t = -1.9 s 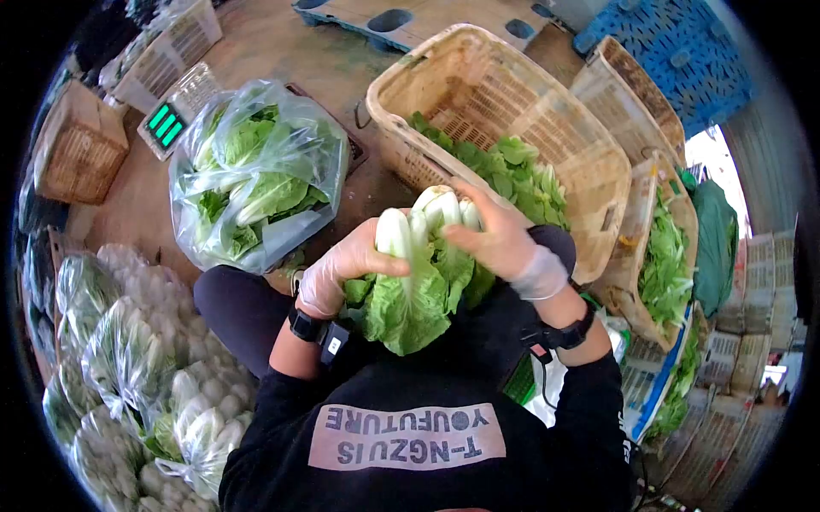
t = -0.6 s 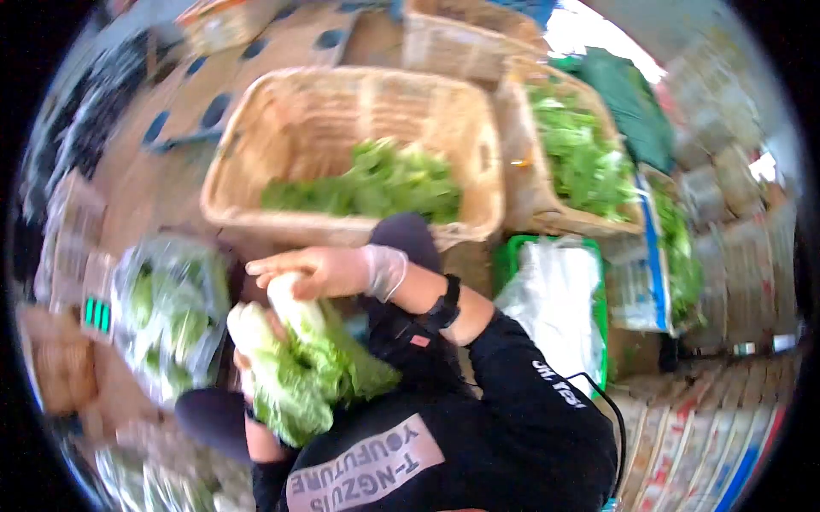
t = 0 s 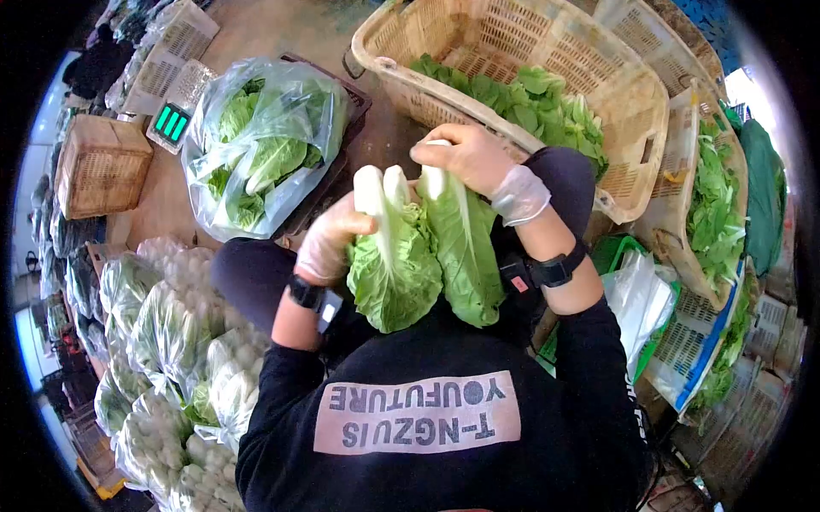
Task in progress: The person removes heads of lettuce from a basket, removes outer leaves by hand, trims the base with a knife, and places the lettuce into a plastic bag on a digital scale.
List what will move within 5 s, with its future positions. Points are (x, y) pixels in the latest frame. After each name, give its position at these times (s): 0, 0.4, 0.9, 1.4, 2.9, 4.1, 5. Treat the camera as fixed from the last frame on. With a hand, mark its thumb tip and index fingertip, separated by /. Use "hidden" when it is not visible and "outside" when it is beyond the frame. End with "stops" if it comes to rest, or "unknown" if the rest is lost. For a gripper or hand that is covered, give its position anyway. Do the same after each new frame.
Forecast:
bunch of lettuce heads: (410, 250) (403, 249) (389, 245) (376, 240) (412, 197) (305, 259) (150, 228)
loose outer lettuce leaf: (461, 243) (441, 252) (436, 251) (441, 238) hidden hidden hidden
left hand: (376, 216)/(413, 189) (320, 205)/(388, 191) (319, 181)/(377, 169) (338, 187)/(383, 184) (430, 243)/(442, 193) (320, 277)/(280, 174) (145, 234)/(132, 203)
right hand: (417, 151)/(423, 153) (413, 125)/(396, 170) (394, 129)/(410, 141) (392, 165)/(414, 165) unknown

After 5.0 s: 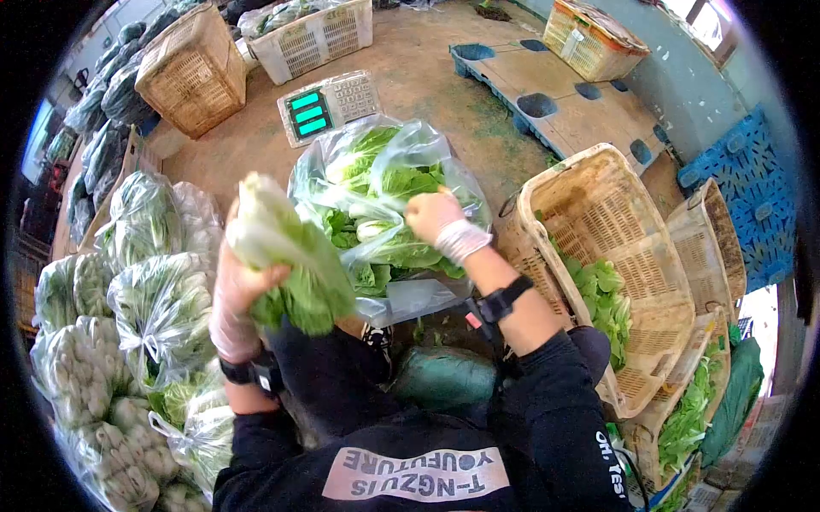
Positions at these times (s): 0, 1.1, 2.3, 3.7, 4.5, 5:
slender lettuce head: hidden (646, 263) (617, 274) (609, 376) (646, 354) (640, 327)
left hand: (288, 265)/(270, 198) (407, 162)/(404, 158) (375, 154)/(378, 137) (651, 358)/(645, 360) (636, 299)/(651, 308) (634, 286)/(627, 287)
right hand: (412, 211)/(425, 208) (494, 118)/(481, 124) (636, 266)/(641, 262) (666, 357)/(652, 361) (747, 391)/(755, 393) (649, 307)/(648, 309)

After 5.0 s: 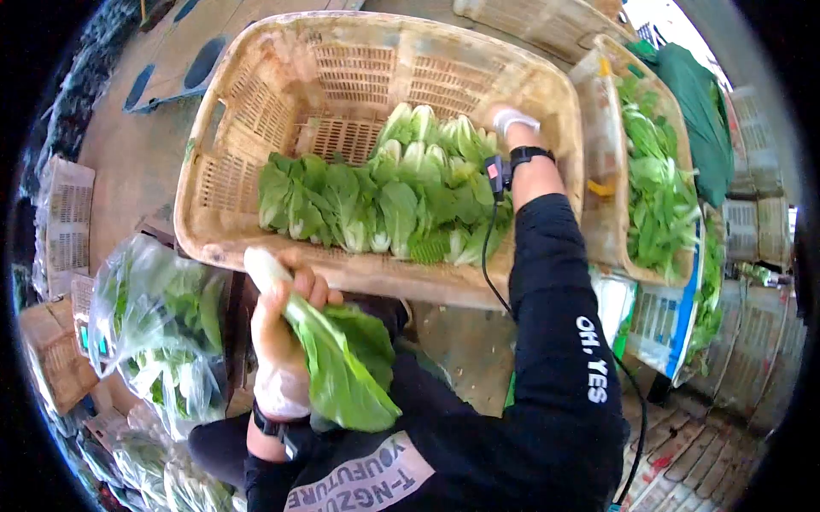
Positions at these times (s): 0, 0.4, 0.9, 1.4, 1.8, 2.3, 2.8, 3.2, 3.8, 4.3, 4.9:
slender lettuce head: (327, 343) (307, 310) (320, 315) (363, 334) (347, 401) (358, 360) (374, 328) (362, 328) (303, 316) (356, 352) (368, 377)
small pale lettuce head: hidden (458, 146) (452, 208) (423, 309) (607, 198) hidden hidden hidden hidden hidden hidden
large lettuce head: hidden hidden hidden hidden hidden (496, 233) (425, 173) (440, 241) (371, 446) outside outside
left hand: (269, 274)/(292, 255) (262, 246)/(299, 226) (291, 256)/(310, 220) (354, 280)/(367, 237) (337, 331)/(352, 283) (360, 321)/(369, 279) (384, 293)/(385, 251) (366, 298)/(366, 262) (305, 334)/(298, 228) (402, 388)/(383, 323) (428, 412)/(447, 357)
right hand: (486, 115)/(491, 116) (456, 128)/(467, 117) (451, 140)/(400, 117) (376, 267)/(355, 232) (650, 155)/(640, 155) (495, 107)/(495, 112) (448, 161)/(471, 158) (499, 164)/(511, 154) (560, 288)/(548, 257) (403, 388)/(409, 292) (487, 377)/(474, 346)

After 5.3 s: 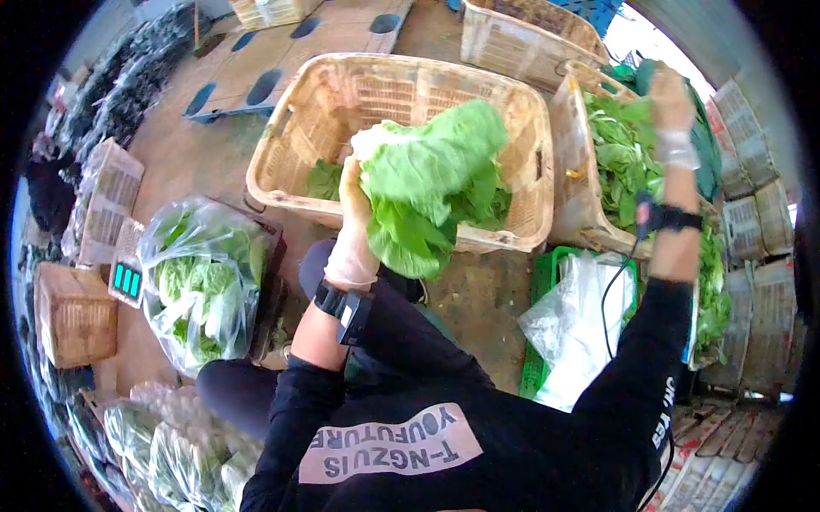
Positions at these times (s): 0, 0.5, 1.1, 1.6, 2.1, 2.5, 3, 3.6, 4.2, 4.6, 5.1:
slender lettuce head: (400, 228) (410, 220) (367, 185) (351, 156) (328, 184) (338, 239) (335, 330) (341, 310) (361, 303) (404, 299) (303, 350)
large lettuce head: (429, 156) (438, 164) (361, 214) (389, 267) (375, 194) (386, 221) (443, 319) (440, 294) (458, 313) (454, 303) (364, 272)
broad leafy lettuce head: hidden hidden hidden (483, 178) (491, 157) (457, 168) (362, 336) (369, 319) (392, 322) (432, 298) (302, 318)
torn lettuce leaves: hidden hidden hidden hidden hidden hidden hidden (488, 229) (527, 266) (560, 265) (640, 68)
left hand: (351, 150)/(391, 130) (381, 157)/(395, 146) (359, 143)/(353, 131) (365, 151)/(374, 143) (325, 145)/(350, 133) (338, 185)/(394, 150) (318, 290)/(381, 282) (328, 267)/(389, 247) (362, 262)/(411, 257) (427, 267)/(451, 235) (263, 269)/(309, 238)
right hand: (642, 73)/(652, 58) (455, 177)/(461, 110) (438, 119)/(435, 123) (487, 174)/(490, 178) (498, 143)/(488, 128) (447, 130)/(444, 106) (389, 188)/(371, 206) (421, 211)/(434, 196) (439, 238)/(447, 231) (500, 216)/(502, 210) (626, 63)/(634, 49)

